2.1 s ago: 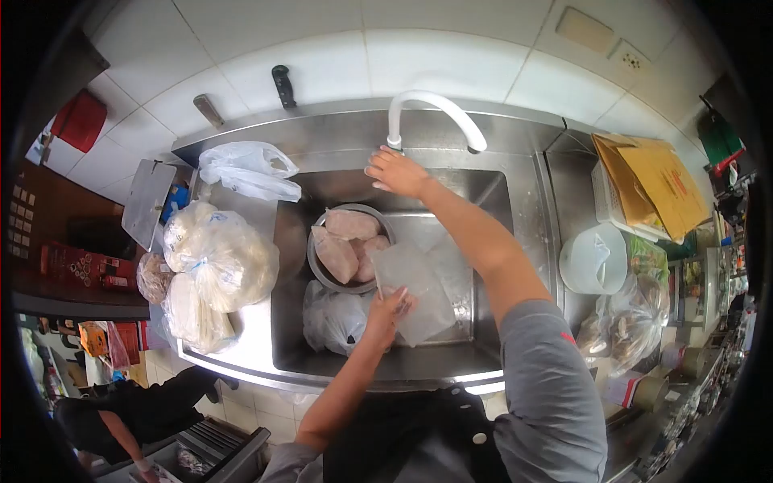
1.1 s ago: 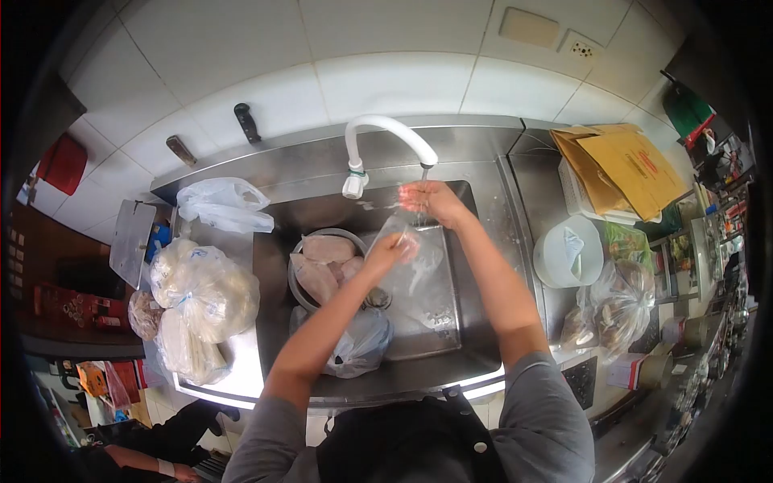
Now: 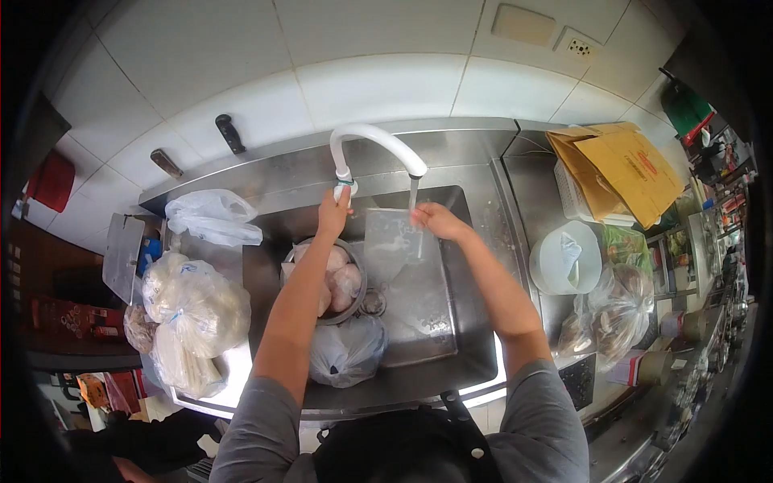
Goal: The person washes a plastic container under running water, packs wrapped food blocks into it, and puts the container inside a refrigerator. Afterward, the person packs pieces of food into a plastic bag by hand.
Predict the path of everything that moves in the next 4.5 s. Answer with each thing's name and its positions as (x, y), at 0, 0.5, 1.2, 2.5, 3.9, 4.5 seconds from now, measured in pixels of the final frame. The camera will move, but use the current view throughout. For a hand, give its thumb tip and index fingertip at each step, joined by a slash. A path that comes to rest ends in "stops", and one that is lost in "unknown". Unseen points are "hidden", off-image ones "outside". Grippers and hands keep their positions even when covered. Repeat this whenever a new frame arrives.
clear rectangular plastic container: (399, 245) (408, 252) (411, 237) (405, 267) (401, 260) (421, 262)
left hand: (348, 185)/(343, 193) (393, 224)/(393, 219) (365, 212)/(371, 217) (375, 263)/(372, 247) (377, 275)/(379, 270) (390, 278)/(382, 261)
right hand: (412, 208)/(416, 219) (413, 215)/(420, 219) (403, 205)/(397, 206) (437, 228)/(438, 229) (433, 267)/(443, 243) (449, 269)/(449, 258)

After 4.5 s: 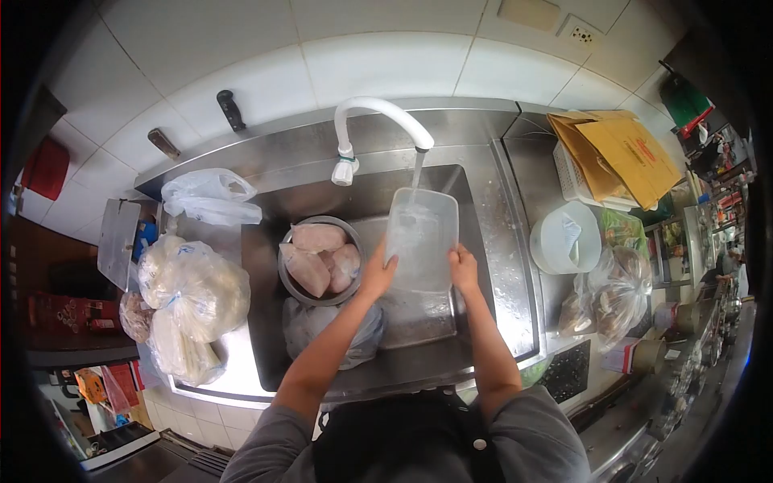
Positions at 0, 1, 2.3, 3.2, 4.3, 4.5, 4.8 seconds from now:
clear rectangular plastic container: (423, 239) (418, 197) (398, 235) (404, 225) (398, 241) (402, 237) (404, 234)
left hand: (392, 256)/(384, 239) (391, 170)/(403, 179) (355, 227)/(368, 219) (378, 238)/(355, 217) (386, 274)/(357, 235) (389, 270)/(360, 231) (389, 268)/(363, 227)
right hand: (451, 246)/(451, 236) (405, 191)/(397, 178) (411, 232)/(425, 210) (432, 197)/(438, 200) (408, 208)/(405, 185) (409, 210)/(407, 190) (411, 211)/(411, 188)

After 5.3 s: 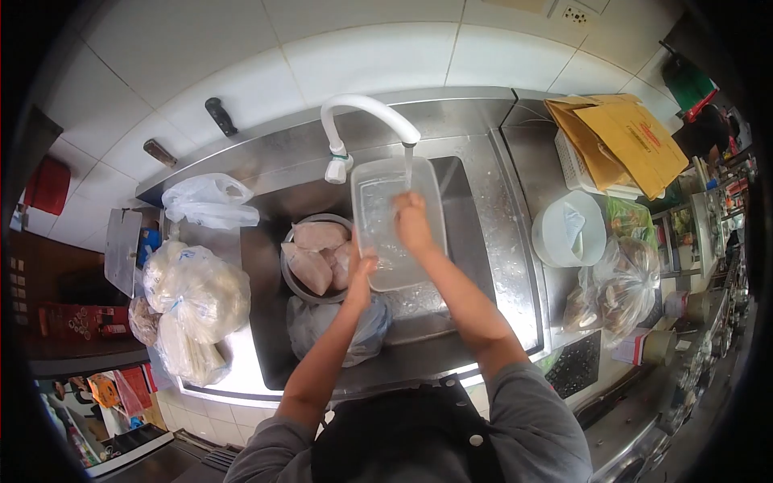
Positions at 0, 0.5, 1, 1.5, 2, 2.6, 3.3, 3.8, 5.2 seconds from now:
clear rectangular plastic container: (397, 225) (408, 228) (394, 219) (410, 242) (419, 257) (410, 196) (402, 206) (391, 206) (406, 235)
left hand: (373, 260)/(361, 234) (380, 261)/(375, 239) (376, 250)/(353, 209) (387, 246)/(371, 229) (408, 229)/(401, 237) (385, 158)/(395, 165) (393, 189)/(404, 191) (386, 191)/(398, 191) (375, 177)/(387, 186)
right hand: (403, 215)/(395, 203) (406, 208)/(396, 185) (405, 226)/(401, 210) (385, 292)/(384, 282) (414, 225)/(412, 216) (396, 174)/(391, 166) (423, 198)/(426, 197) (415, 182)/(416, 181) (445, 258)/(447, 232)

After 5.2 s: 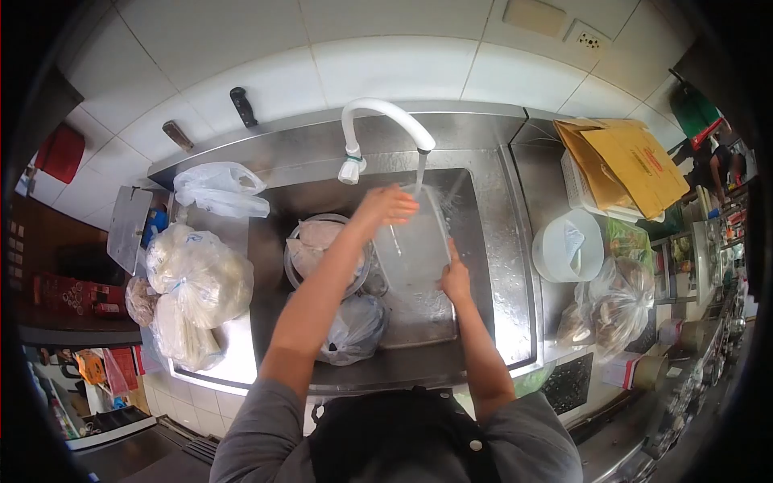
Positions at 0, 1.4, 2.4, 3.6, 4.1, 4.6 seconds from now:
clear rectangular plastic container: (412, 239) (420, 275) (356, 309) (165, 431) (147, 364) (132, 362)
left hand: (388, 180)/(398, 189) (374, 346)/(345, 260) (264, 462)/(236, 450) outside outside (161, 437)/(161, 435)
right hand: (447, 265)/(451, 240) (486, 268)/(511, 244) (371, 358)/(367, 343) (193, 436)/(194, 425) (160, 384)/(162, 381) (137, 374)/(146, 377)

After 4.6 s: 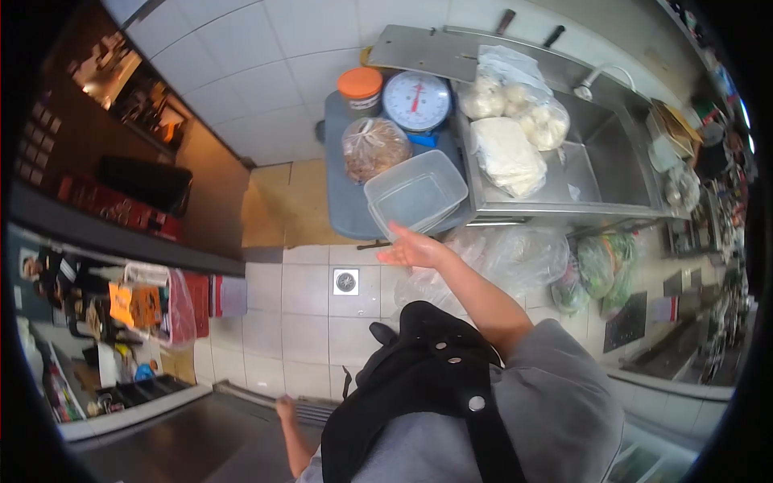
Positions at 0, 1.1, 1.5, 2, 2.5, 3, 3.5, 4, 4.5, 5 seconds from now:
thick wrapped white food block: (506, 155) (494, 139) (451, 153) (398, 162) (406, 167) (378, 164) (463, 140) (496, 165) stops
thin wrapped white food block: hidden (524, 57) (524, 57) (489, 108) (486, 77) (428, 106) hidden hidden hidden hidden
white food block in loose clear bag: hidden hidden (530, 89) (530, 89) (530, 89) (520, 117) (549, 147) (572, 162) (558, 143) (558, 139)
left hand: (292, 391)/(291, 389) (404, 154)/(410, 152) (438, 141)/(441, 151) (383, 140)/(388, 144) (383, 139)/(400, 150) (359, 138)/(381, 146) (452, 110)/(458, 122) (498, 145)/(488, 142) (494, 144)/(484, 141) (487, 149)/(472, 139)
right hand: (394, 223)/(387, 239) (509, 143)/(521, 149) (465, 163)/(481, 165) (491, 166)/(516, 160) (461, 162)/(474, 157) (492, 162)/(505, 150) (573, 164)/(573, 164) (591, 177)/(587, 180) (573, 152)/(570, 155) (573, 144)/(572, 149)

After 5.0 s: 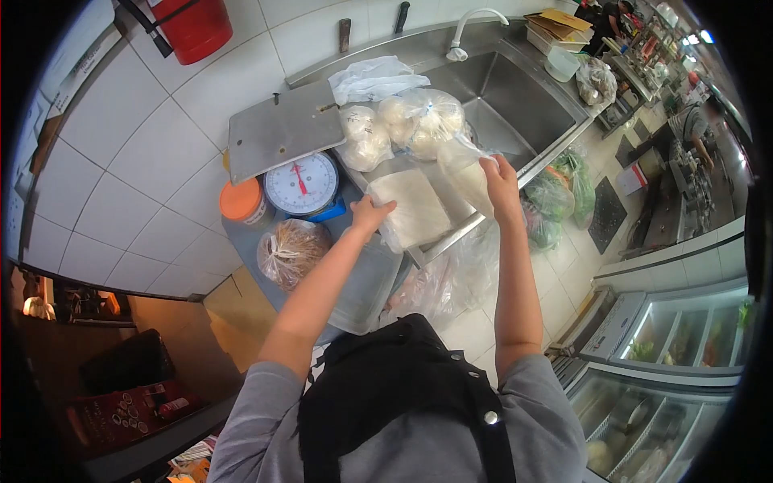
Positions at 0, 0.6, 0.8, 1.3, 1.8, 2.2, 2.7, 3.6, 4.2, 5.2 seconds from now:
thick wrapped white food block: (409, 206) (421, 220) stops
white food block in loose clear bag: (469, 176) (445, 200) (429, 199) (438, 197) (412, 182) (408, 187) (410, 188) (423, 192) (430, 196) (430, 206)
left hand: (396, 202)/(376, 194) (438, 181)/(429, 180) (431, 168)/(430, 177) (431, 170)/(433, 186) (390, 142)/(389, 146) (378, 148)/(377, 140) (372, 155)/(373, 150) (380, 200)/(379, 187) (408, 205)/(387, 200) (393, 214)/(396, 206)
right hand: (484, 157)/(484, 157) (449, 165)/(454, 159) (446, 180)/(459, 171) (444, 185)/(454, 183) (455, 158)/(455, 155) (421, 147)/(413, 148) (417, 183)/(421, 180) (424, 214)/(443, 198) (443, 225)/(440, 196) (448, 225)/(442, 194)

